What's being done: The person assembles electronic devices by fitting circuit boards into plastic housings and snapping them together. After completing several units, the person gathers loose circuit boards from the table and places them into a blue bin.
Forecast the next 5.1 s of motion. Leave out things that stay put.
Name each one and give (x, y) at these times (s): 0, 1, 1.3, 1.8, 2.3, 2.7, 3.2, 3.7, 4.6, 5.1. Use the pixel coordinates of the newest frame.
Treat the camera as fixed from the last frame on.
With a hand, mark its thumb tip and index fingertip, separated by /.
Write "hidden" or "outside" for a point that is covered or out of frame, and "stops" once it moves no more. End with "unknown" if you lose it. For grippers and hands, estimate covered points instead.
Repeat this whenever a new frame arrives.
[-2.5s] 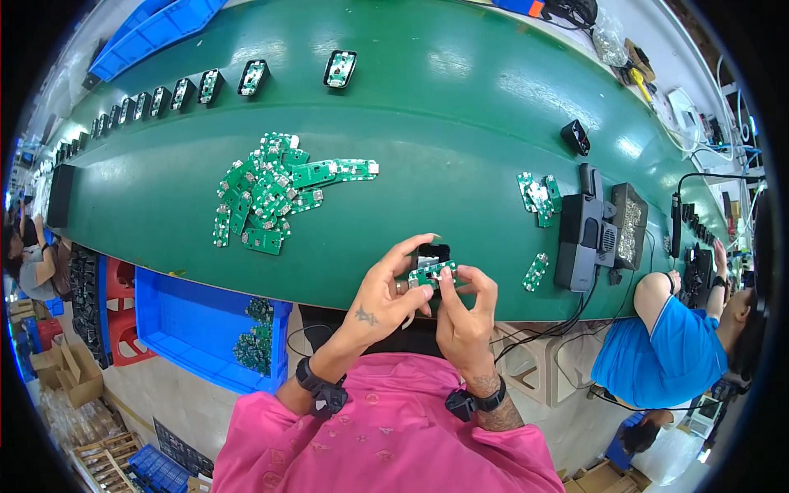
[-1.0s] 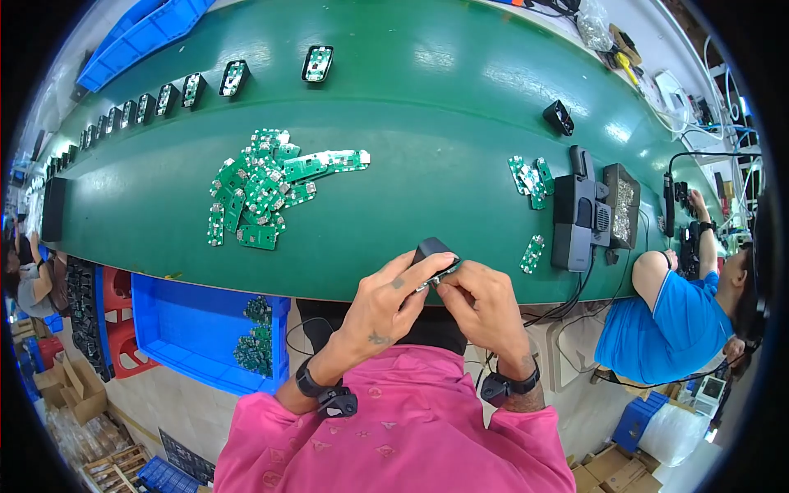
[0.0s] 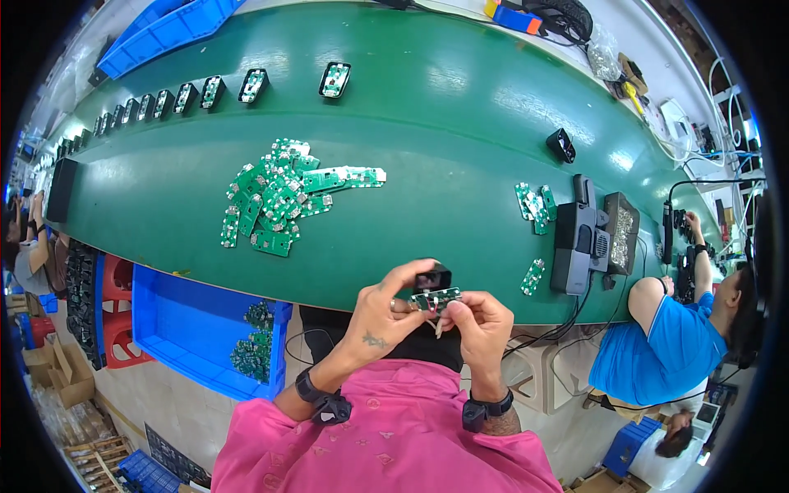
black plastic housing: (432, 279) (445, 278) (434, 279) (432, 279) (441, 278) (422, 276) (429, 278) (378, 243) (358, 80) (358, 80)
green circuit board: (435, 298) (445, 293) (433, 284) (432, 278) (428, 276) (423, 274) (428, 275) (378, 242) (358, 78) (358, 78)
black plastic housing: (561, 145) (561, 145) (561, 145) (561, 145) (561, 145) (561, 145) (561, 145) (561, 145) (544, 132) (439, 256)
left hand: (432, 313)/(428, 264) (420, 293)/(431, 258) (420, 287)/(423, 256) (419, 273)/(423, 252) (423, 284)/(427, 263) (412, 262)/(417, 249) (411, 259)/(415, 271) (382, 241)/(372, 213) (392, 249)/(387, 228) (428, 274)/(406, 229)
right hand: (452, 303)/(451, 301) (442, 300)/(445, 313) (433, 293)/(445, 312) (434, 289)/(445, 249) (434, 287)/(442, 265) (417, 312)/(442, 249) (413, 308)/(440, 263) (402, 250)/(399, 206) (528, 130)/(557, 104) (409, 268)/(424, 241)

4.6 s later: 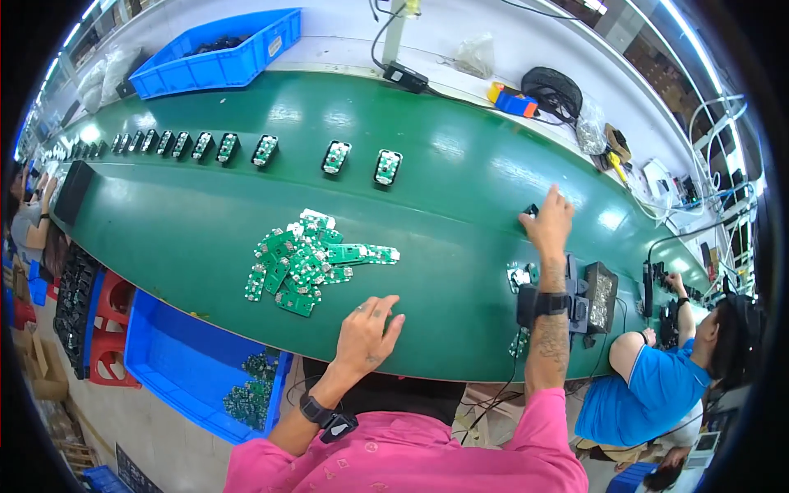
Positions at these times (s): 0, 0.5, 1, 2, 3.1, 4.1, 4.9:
black plastic housing: (531, 213) (441, 323) (443, 326) (442, 359) (446, 338) (444, 333) (434, 335)
green circuit board: (518, 343) (518, 343) (516, 347) (459, 359) (443, 355) (445, 354) (439, 348)
left hand: (399, 318)/(395, 299) (430, 339)/(415, 301) (428, 349)/(430, 338) (445, 368)/(440, 372) (438, 360)/(441, 325) (434, 361)/(452, 331) (427, 360)/(445, 332)
right hand: (518, 212)/(544, 187) (414, 334)/(427, 311) (491, 370)/(519, 346) (462, 369)/(465, 359) (467, 357)/(462, 349) (450, 367)/(453, 368) (443, 360)/(444, 358)

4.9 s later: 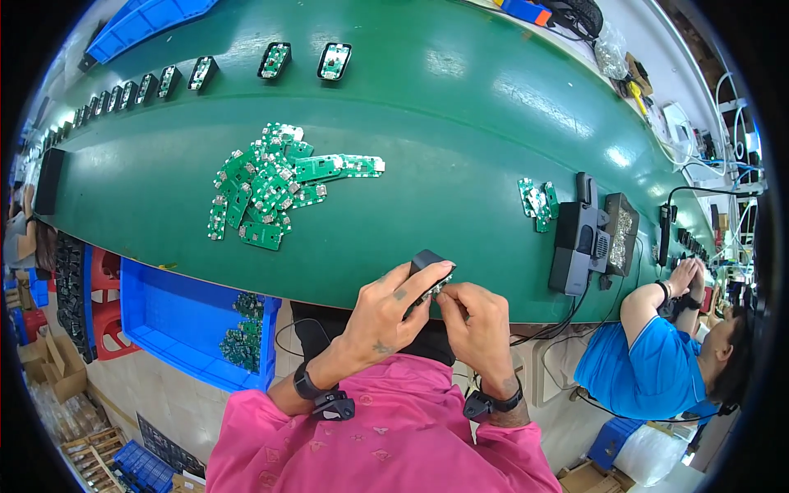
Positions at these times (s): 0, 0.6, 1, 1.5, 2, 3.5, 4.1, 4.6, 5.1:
black plastic housing: (430, 271) (421, 273) (428, 277) (438, 276) (427, 274) (429, 263) (415, 272) (411, 257) (423, 252)
green circuit board: (438, 283) (435, 280) (441, 280) (432, 296) (426, 275) hidden (415, 269) (411, 257) (423, 259)
left hand: (423, 297)/(445, 265) (421, 306)/(424, 251) (424, 306)/(427, 254) (415, 284)/(433, 251) (413, 286)/(423, 253) (413, 274)/(420, 253) (398, 239)/(412, 245) (394, 230)/(411, 227) (408, 255)/(407, 224)
right hand: (443, 297)/(444, 294) (446, 281)/(446, 281) (446, 287)/(439, 294) (435, 300)/(439, 309) (430, 285)/(445, 299) (427, 281)/(435, 251) (432, 253)/(404, 258) (425, 260)/(409, 243) (425, 262)/(433, 234)

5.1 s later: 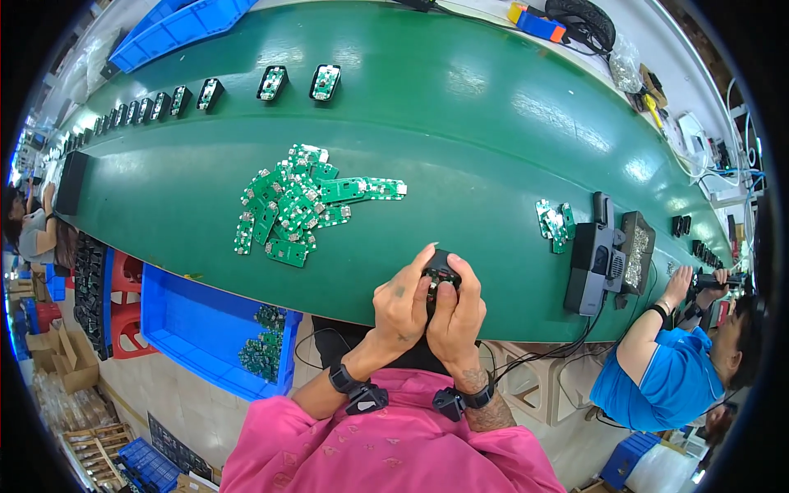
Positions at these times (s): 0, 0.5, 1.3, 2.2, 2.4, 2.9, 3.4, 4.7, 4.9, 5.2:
black plastic housing: (325, 83) (325, 83) (325, 83) (355, 225) (388, 281) (407, 290) (408, 275) (394, 275) (401, 266) (406, 263)
green circuit board: (325, 81) (325, 81) (325, 81) (358, 223) (390, 276) (407, 291) (408, 276) (395, 269) (401, 263) (407, 267)
black plastic housing: (440, 272) (368, 246) (383, 90) (331, 88) stops
green circuit board: (440, 280) (369, 245) (382, 88) (331, 86) stops
left hand: (426, 275)/(426, 246) (376, 244)/(368, 215) (374, 267)/(371, 262) (336, 268)/(302, 234) (406, 321)/(354, 264) (381, 308)/(380, 250) (392, 278)/(395, 244) (366, 250)/(397, 228) (385, 256)/(395, 222) (392, 260)/(390, 224)
right hand: (442, 282)/(450, 256) (399, 236)/(398, 213) (384, 87)/(400, 72) (361, 264)/(349, 188) (409, 331)/(379, 244) (413, 339)/(405, 251) (414, 291)/(422, 237) (420, 261)/(396, 277) (415, 265)/(400, 243) (414, 266)/(421, 224)

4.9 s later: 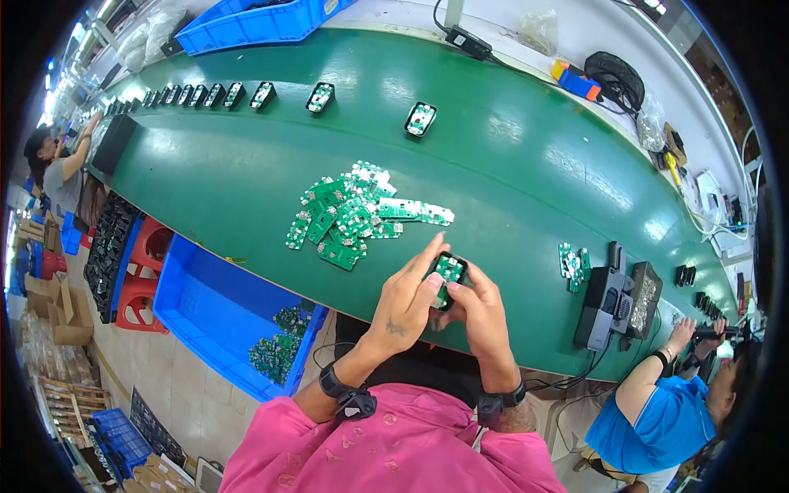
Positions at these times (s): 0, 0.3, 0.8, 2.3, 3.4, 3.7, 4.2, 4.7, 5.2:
black plastic housing: (446, 280) (453, 276) (455, 281) (441, 269) (433, 125) stops
green circuit board: (446, 277) (454, 280) (454, 289) (442, 264) (434, 123) stops
left hand: (435, 268)/(444, 243) (440, 273)/(439, 243) (442, 283)/(441, 244) (425, 246)/(445, 244) (425, 306)/(421, 309) (411, 302)/(401, 317) (452, 324)/(444, 329) (462, 328)/(453, 331) (353, 283)/(312, 197)
right hand: (454, 283)/(443, 263) (456, 282)/(466, 247) (454, 290)/(469, 263) (461, 255)/(443, 264) (479, 147)/(491, 138) (581, 213)/(587, 222) (636, 242)/(639, 241) (557, 276)/(577, 256) (447, 315)/(464, 260)

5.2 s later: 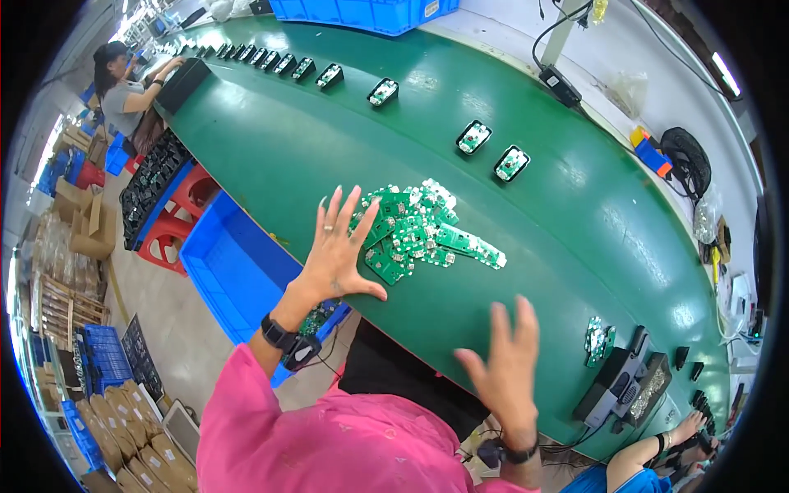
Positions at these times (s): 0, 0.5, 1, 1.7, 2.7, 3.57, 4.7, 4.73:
large pile of green circuit boards: (409, 229) (423, 245) (527, 325) (581, 353) (560, 350) stops
handful of green circuit boards: (316, 319) (316, 319) (316, 319) (316, 319) (316, 319) (299, 313) (300, 306) (298, 306)
left hand: (390, 296)/(374, 202) (403, 303)/(411, 208) (489, 374)/(546, 305) (541, 399)/(595, 339) (292, 347)/(288, 319) (314, 344)/(302, 323) (309, 330)/(303, 327) (306, 328)/(300, 326)
right hand: (470, 353)/(503, 307) (393, 260)/(427, 204) (504, 344)/(549, 307) (585, 362)/(617, 350) (535, 336)/(553, 315) (522, 349)/(534, 333) (507, 358)/(515, 343) (506, 358)/(514, 342)

